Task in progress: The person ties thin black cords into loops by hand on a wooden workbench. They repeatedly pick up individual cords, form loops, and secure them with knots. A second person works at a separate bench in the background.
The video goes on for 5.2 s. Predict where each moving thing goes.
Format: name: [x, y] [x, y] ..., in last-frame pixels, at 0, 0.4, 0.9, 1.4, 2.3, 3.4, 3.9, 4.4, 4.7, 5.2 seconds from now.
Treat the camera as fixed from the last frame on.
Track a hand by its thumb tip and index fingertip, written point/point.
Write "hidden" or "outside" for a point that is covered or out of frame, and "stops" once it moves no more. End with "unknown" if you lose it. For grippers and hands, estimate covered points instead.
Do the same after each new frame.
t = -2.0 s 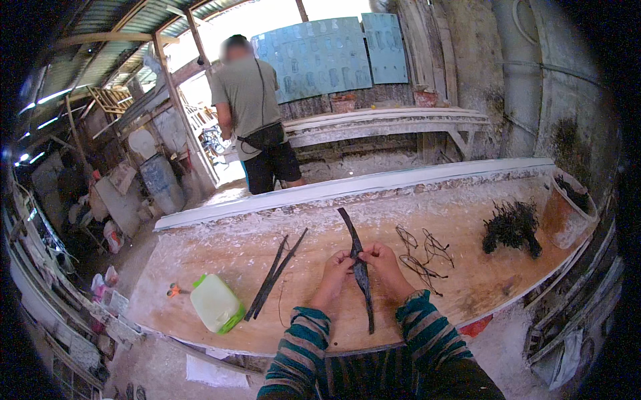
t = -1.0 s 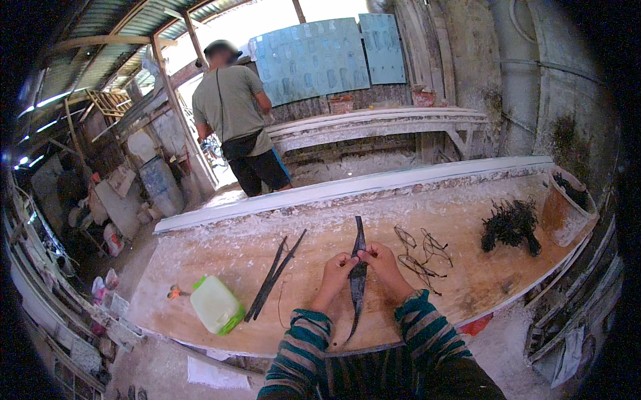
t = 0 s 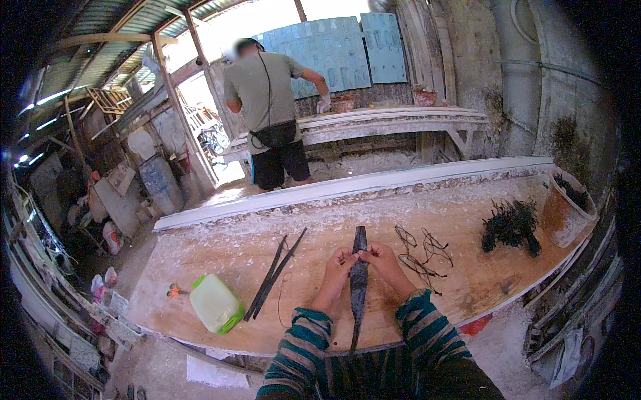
black rubber strip: [359, 275] [355, 277] [354, 279] [355, 279] [357, 263] [350, 260] [354, 258] [351, 259] [353, 257] [346, 252]
left hand: [356, 253]/[358, 254] [349, 250]/[350, 254] [351, 251]/[352, 256] [347, 249]/[345, 256] [356, 255]/[356, 262] [348, 250]/[350, 257] [351, 255]/[353, 260] [347, 248]/[351, 255] [349, 252]/[352, 258] [342, 246]/[345, 255]
right hand: [360, 253]/[368, 259] [357, 253]/[364, 261] [356, 258]/[361, 263] [357, 251]/[355, 258] [366, 245]/[365, 251] [356, 255]/[361, 262] [358, 255]/[361, 260] [352, 262]/[355, 267] [356, 258]/[365, 265] [350, 265]/[356, 271]

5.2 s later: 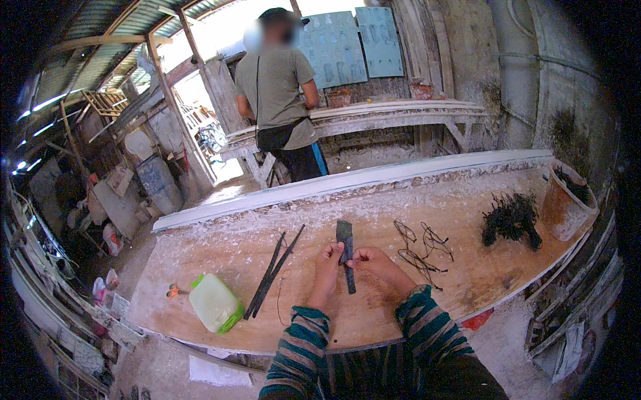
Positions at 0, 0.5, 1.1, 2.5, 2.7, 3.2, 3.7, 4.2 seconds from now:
black rubber strip: [346, 248] [349, 242] [353, 237] [352, 235] [350, 236] stops
left hand: [341, 242]/[345, 251] [348, 247]/[347, 256] [352, 248]/[351, 257] [353, 254]/[350, 258] stops
right hand: [350, 262]/[356, 267] [356, 254]/[362, 259] [355, 256]/[363, 260] [362, 258]/[365, 258] [358, 262]/[358, 260] [356, 260]/[359, 259] [366, 261]/[368, 259] [367, 247]/[367, 247]

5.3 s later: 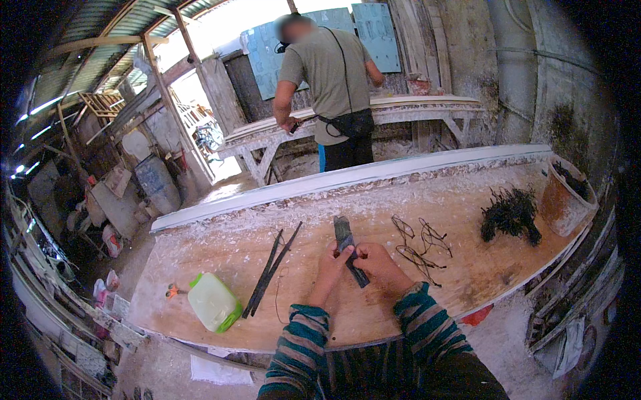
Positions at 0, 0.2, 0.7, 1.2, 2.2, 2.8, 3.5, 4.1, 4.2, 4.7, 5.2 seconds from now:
black rubber strip: [346, 242] [342, 250] [335, 239] [347, 241] [351, 246] [349, 246] [350, 246] [352, 248] [351, 251] [350, 249] [354, 259]
right hand: [356, 263]/[359, 263] [356, 270]/[355, 268] [353, 279]/[352, 276] [356, 246]/[355, 248] [357, 252]/[364, 252] [356, 253]/[362, 251] [357, 252]/[359, 252] [358, 250]/[360, 251] [359, 249]/[361, 248] [357, 247]/[358, 248] [365, 246]/[368, 245]

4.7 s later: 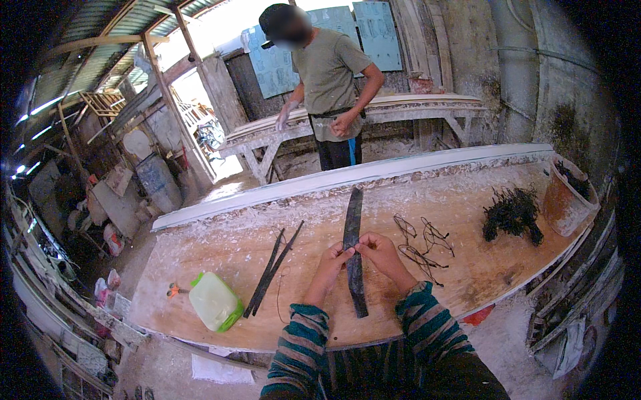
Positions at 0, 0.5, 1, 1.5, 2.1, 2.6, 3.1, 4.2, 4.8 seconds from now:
black rubber strip: [352, 248] [355, 259] [286, 256] [283, 238] [349, 259] [350, 258] [352, 257] [298, 242] [284, 247]
thin curved black strip: hidden hidden [349, 242] [365, 245] [356, 269] stops
left hand: [353, 248]/[357, 247] [346, 248]/[350, 241] [266, 255]/[263, 241] [282, 236]/[284, 236] [349, 252]/[352, 250] [350, 253]/[352, 251] [352, 253]/[354, 253] [285, 241]/[288, 237] [264, 241]/[268, 239]
right hand: [358, 247]/[359, 248] [366, 246]/[369, 244] [368, 244]/[373, 244] [362, 249]/[366, 247] [356, 250]/[355, 250] [356, 252]/[358, 252] [358, 254]/[363, 254] [392, 230]/[392, 233] [398, 221]/[396, 225]

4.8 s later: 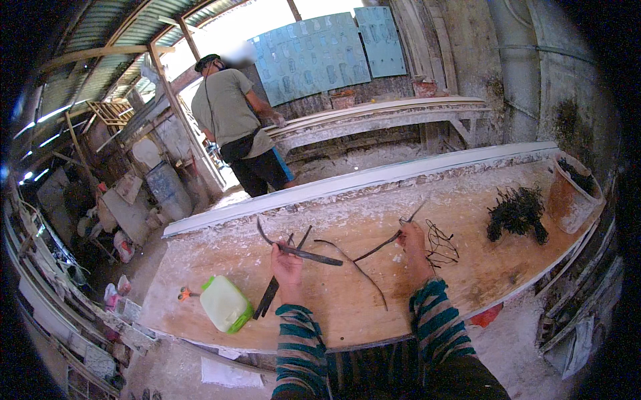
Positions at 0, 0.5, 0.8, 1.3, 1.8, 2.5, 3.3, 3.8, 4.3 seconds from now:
black rubber strip: [292, 251] [309, 255] [317, 256] [346, 263] [355, 266] [360, 266] stops
thin black strip: [396, 236] [384, 235] [383, 239] [367, 271] stops
left hand: [274, 245]/[277, 244] [298, 240]/[300, 242] [305, 240]/[307, 242] [341, 249]/[341, 246] [354, 257]/[353, 250] [357, 258]/[356, 257] stops
right hand: [403, 224]/[401, 228] [385, 236]/[381, 235] [385, 235]/[379, 233] [372, 247]/[373, 241] [361, 257]/[360, 258] [363, 257]/[366, 258] [359, 259]/[369, 257] [359, 256]/[367, 255] [361, 254]/[364, 255]

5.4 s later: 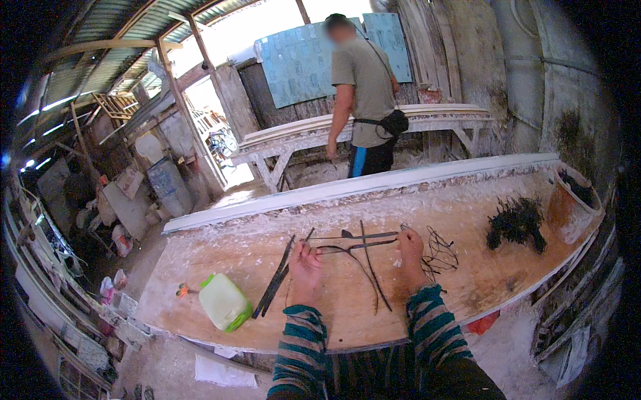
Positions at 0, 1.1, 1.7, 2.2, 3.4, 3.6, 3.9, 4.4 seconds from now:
black rubber strip: [316, 248] [322, 244] [335, 246] [347, 240] [344, 214] [342, 218] [350, 231] [354, 231]
thin black strip: [383, 238] [370, 276] stops
left hand: [297, 244]/[301, 245] [315, 248]/[318, 251] [329, 251]/[330, 246] [328, 248]/[328, 247] [349, 256]/[348, 256] [352, 258]/[351, 256] stops
right hand: [399, 234]/[399, 239] [374, 246]/[377, 245] [377, 238]/[375, 252] [396, 227]/[387, 225] [366, 251]/[365, 251] [362, 256]/[363, 257] stops

